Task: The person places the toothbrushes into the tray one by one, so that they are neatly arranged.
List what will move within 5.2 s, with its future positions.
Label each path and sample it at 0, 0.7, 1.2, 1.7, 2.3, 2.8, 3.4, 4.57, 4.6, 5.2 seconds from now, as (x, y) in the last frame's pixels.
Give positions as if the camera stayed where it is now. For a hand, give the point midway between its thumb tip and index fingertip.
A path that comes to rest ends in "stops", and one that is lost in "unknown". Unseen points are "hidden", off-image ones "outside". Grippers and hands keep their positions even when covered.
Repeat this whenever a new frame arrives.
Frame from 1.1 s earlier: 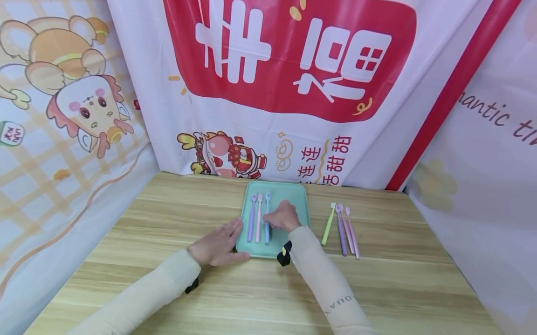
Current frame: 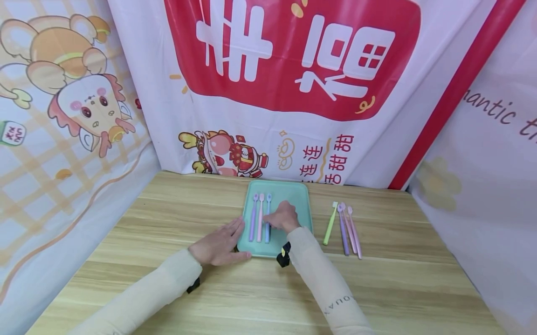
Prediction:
right hand: (264, 220) (264, 220) (266, 219) (283, 216) (319, 213) (345, 217) (354, 223) (351, 230) stops

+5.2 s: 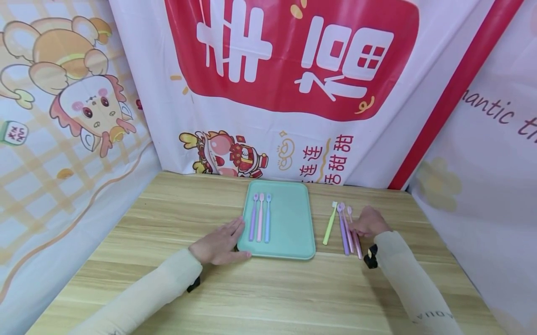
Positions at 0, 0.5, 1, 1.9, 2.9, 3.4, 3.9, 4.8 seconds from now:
pink toothbrush: (356, 233) (357, 233) (358, 228) (335, 219) (297, 215) (287, 215) (280, 216) (275, 218)
right hand: (349, 231) (349, 230) (352, 225) (328, 216) (291, 211) (284, 208) (276, 211) (272, 214)

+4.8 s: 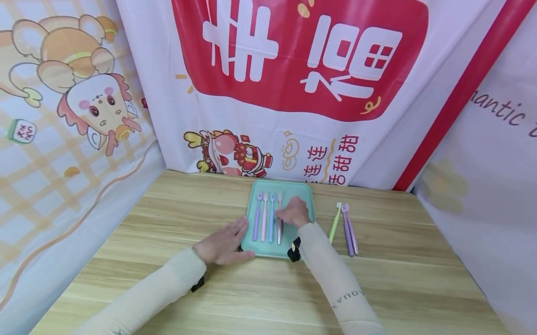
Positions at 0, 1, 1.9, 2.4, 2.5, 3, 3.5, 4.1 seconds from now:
right hand: (276, 214) (276, 214) (285, 212) (307, 212) (312, 212) (336, 213) (351, 220) (354, 224)

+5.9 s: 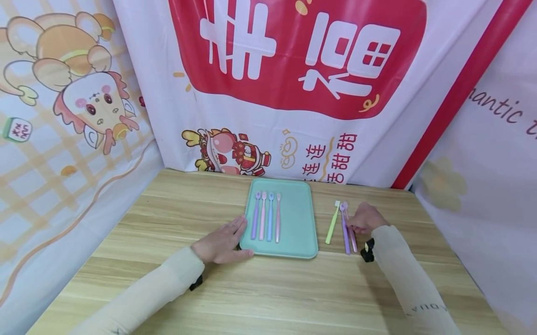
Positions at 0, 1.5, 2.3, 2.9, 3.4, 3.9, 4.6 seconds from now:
pink toothbrush: (352, 228) (357, 228) (351, 224) (332, 224) (312, 219) (297, 216) (290, 215)
right hand: (346, 228) (350, 227) (346, 225) (327, 225) (308, 220) (292, 215) (285, 213)

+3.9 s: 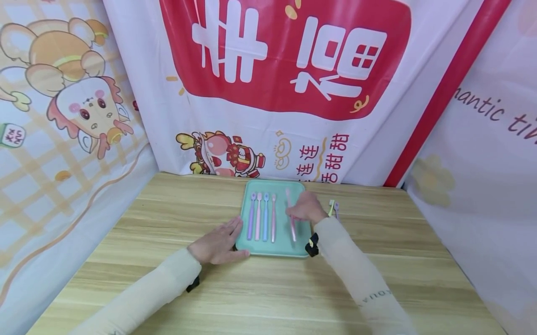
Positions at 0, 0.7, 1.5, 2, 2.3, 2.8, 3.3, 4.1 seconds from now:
pink toothbrush: (291, 216) (284, 215) (281, 217) stops
right hand: (287, 215) (280, 213) (277, 217) (276, 218) (275, 217) (277, 218) (290, 212) (327, 206)

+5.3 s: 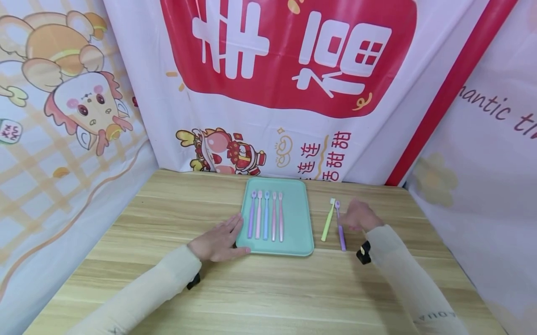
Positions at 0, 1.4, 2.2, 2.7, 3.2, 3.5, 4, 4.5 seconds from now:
purple toothbrush: (341, 226) (340, 223) (342, 219) (329, 215) (315, 213) (305, 212) (292, 212) (287, 215)
right hand: (339, 223) (337, 227) (337, 222) (325, 217) (313, 216) (303, 214) (290, 213) (286, 215)

